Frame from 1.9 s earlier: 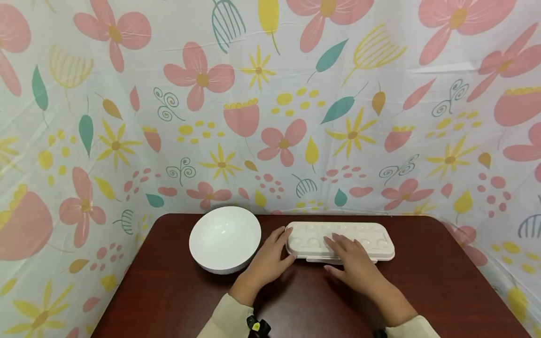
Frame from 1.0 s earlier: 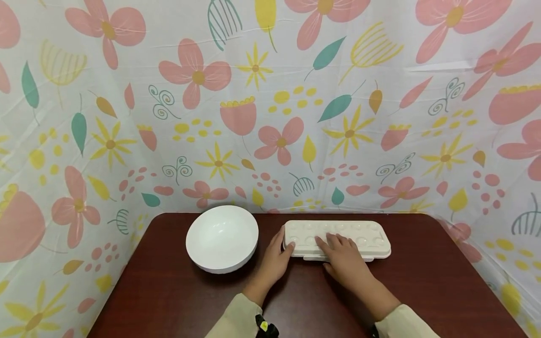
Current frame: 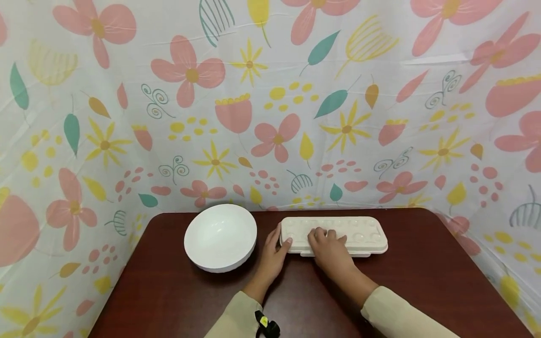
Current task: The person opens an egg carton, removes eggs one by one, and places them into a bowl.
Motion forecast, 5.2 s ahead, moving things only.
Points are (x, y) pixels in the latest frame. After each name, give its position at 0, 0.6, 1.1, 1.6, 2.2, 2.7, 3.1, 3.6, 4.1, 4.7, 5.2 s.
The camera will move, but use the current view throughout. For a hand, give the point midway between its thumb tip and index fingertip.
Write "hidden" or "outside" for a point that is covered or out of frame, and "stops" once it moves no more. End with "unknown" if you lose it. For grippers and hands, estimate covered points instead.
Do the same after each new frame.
right hand: (325, 239) (324, 236) (323, 238) (323, 238) (324, 240) (329, 248) (342, 243) (351, 239) (348, 238) stops

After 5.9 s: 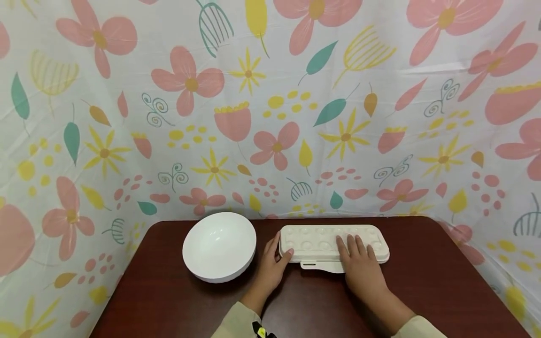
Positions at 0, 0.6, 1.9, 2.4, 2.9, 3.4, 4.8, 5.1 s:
left hand: (294, 239) (292, 239) (292, 240) (290, 236) (290, 232) (290, 227) (286, 220) (286, 219)
right hand: (352, 251) (383, 254) (389, 259) (393, 247) (394, 241) (395, 237) (389, 230) (389, 230)

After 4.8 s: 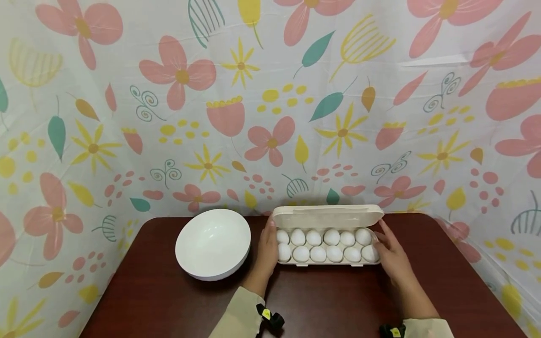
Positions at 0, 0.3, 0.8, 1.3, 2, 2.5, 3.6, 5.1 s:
left hand: (282, 217) (281, 216) (280, 216) (280, 216) (281, 217) (285, 222) (293, 246) (293, 252)

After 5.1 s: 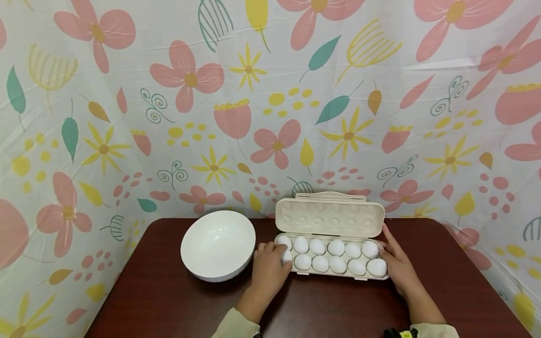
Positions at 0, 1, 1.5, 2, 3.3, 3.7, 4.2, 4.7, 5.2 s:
white egg: (287, 257) (277, 241) (262, 234) (247, 232) (239, 250) stops
left hand: (298, 255) (290, 237) (275, 230) (261, 228) (252, 248) stops

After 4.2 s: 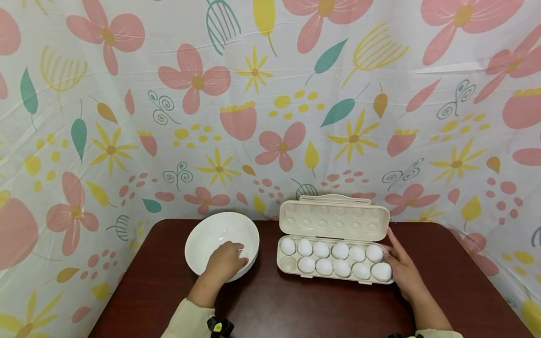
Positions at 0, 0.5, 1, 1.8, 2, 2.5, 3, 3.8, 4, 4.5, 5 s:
white egg: (287, 246) (287, 246) (287, 246) (287, 246) (287, 246) (287, 246) (292, 246) (292, 247) (292, 246) (292, 243) (284, 229)
left hand: (254, 254) (253, 253) (253, 252) (265, 232) (276, 231) (297, 241) (300, 245) (299, 246) (298, 246) (301, 241) (294, 228)

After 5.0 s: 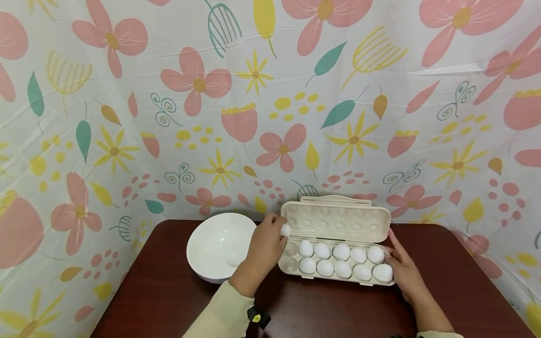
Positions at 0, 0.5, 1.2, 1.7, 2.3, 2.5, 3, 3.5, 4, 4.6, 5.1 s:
white egg: (285, 230) (262, 221) (237, 228) (226, 235) (222, 244) (222, 247) (222, 247) (223, 247) (223, 246) hidden hidden
left hand: (295, 228) (274, 220) (250, 225) (235, 233) (229, 242) (228, 245) (228, 245) (228, 246) (231, 244) (242, 229) (265, 232)

